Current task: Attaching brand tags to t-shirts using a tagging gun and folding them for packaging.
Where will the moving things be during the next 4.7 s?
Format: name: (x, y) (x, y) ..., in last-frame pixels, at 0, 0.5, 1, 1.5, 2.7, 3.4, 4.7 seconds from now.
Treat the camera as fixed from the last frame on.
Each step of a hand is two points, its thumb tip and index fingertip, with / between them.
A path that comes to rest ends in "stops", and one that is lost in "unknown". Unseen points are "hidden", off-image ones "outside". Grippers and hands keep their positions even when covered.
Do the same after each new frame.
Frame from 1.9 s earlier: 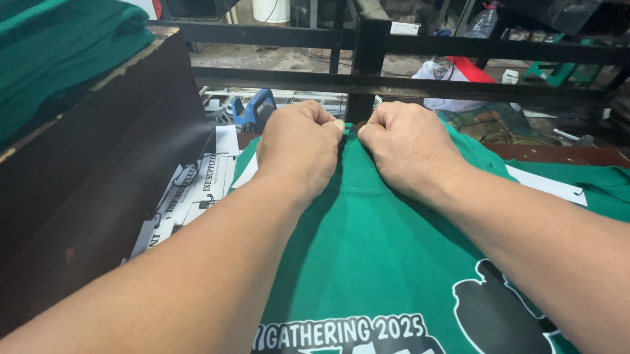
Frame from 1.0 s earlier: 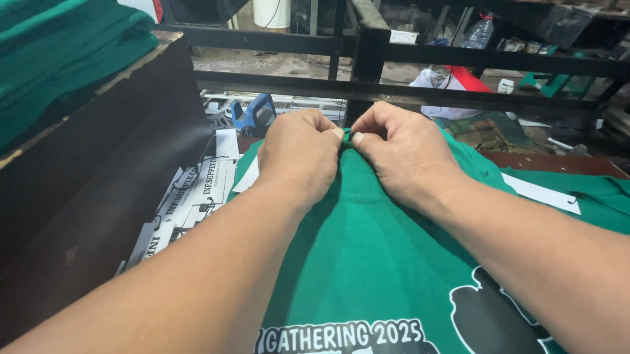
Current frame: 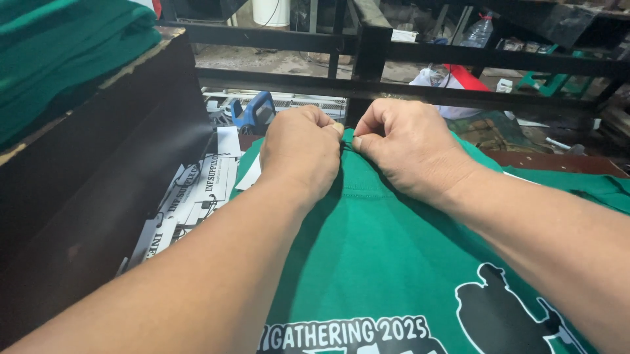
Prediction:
right hand: (362, 140)/(357, 142) (359, 145)/(359, 144) (367, 144)/(365, 147) (373, 139)/(368, 147) stops

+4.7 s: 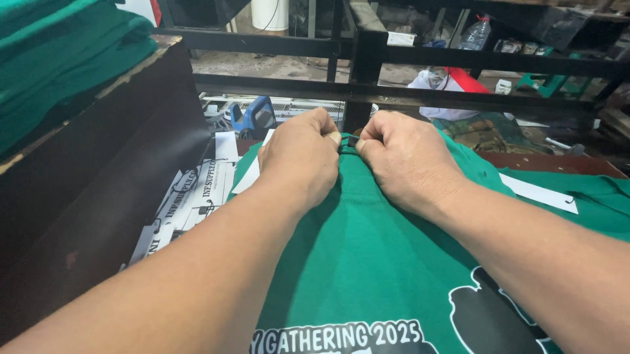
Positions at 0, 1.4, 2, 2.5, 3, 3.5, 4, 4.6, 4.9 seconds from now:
white hang tag with black string: (251, 172) (252, 171) (253, 171) (253, 171) (252, 171) (261, 153) (257, 157) (252, 165) (252, 168)
right hand: (367, 145)/(365, 153) (368, 143)/(366, 152) (366, 143)/(364, 151) (369, 144)/(368, 152) (366, 143)/(360, 150) (365, 147)/(357, 151) (364, 145)/(358, 147) (359, 141)/(350, 145) (357, 139)/(353, 145)

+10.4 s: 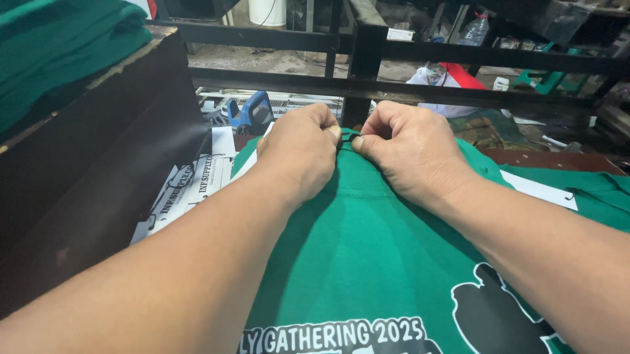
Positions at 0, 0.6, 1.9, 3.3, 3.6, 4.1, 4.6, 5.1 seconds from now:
right hand: (361, 144)/(364, 145) (361, 142)/(363, 145) (360, 141)/(363, 147) (361, 140)/(363, 144) (362, 139)/(362, 143) (361, 138)/(362, 143) (361, 141)/(360, 143) (358, 133)/(351, 128)

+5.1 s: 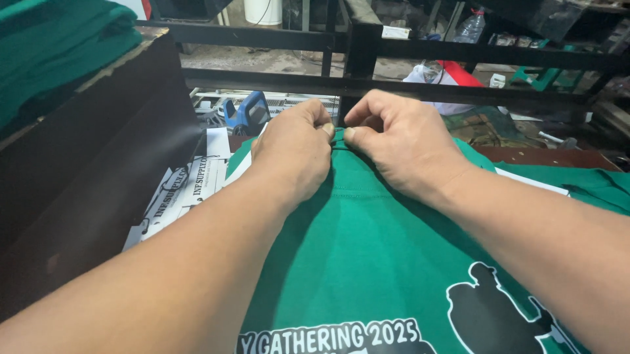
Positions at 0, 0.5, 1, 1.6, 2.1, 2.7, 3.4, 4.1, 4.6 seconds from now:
left hand: (322, 130)/(333, 139) (318, 130)/(332, 141) (317, 130)/(330, 142) (324, 131)/(335, 141) (332, 133)/(343, 138) (337, 132)/(345, 141) (332, 135)/(339, 140) (316, 137)/(331, 129) (326, 139)/(338, 140)
right hand: (353, 133)/(346, 128) (350, 133)/(349, 140) (353, 128)/(348, 140) (352, 142)/(354, 143) (351, 141)/(354, 141) (352, 145)/(352, 141) (367, 144)/(366, 149) (367, 142)/(362, 139) (355, 136)/(352, 141)

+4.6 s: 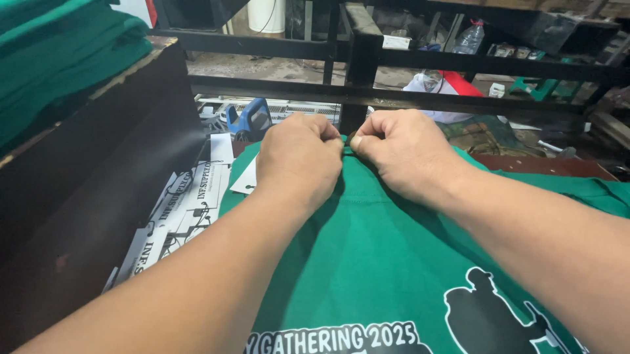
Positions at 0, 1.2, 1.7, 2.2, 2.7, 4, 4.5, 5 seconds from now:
white hang tag with black string: (246, 178) hidden (248, 163) (249, 162) hidden (249, 159) (270, 153) (290, 148)
left hand: (328, 146)/(339, 148) (332, 149)/(335, 150) (336, 139)/(345, 147) (339, 136)/(345, 145) (318, 122)/(329, 128) (334, 135)/(337, 147) (319, 135)/(323, 135) (325, 127)/(319, 117)
right hand: (356, 144)/(353, 149) (364, 150)/(363, 152) (365, 149)/(363, 150) (365, 151)/(361, 152) (368, 149)/(364, 151) (358, 147)/(355, 147) (377, 126)/(373, 130) (462, 142)/(456, 152)

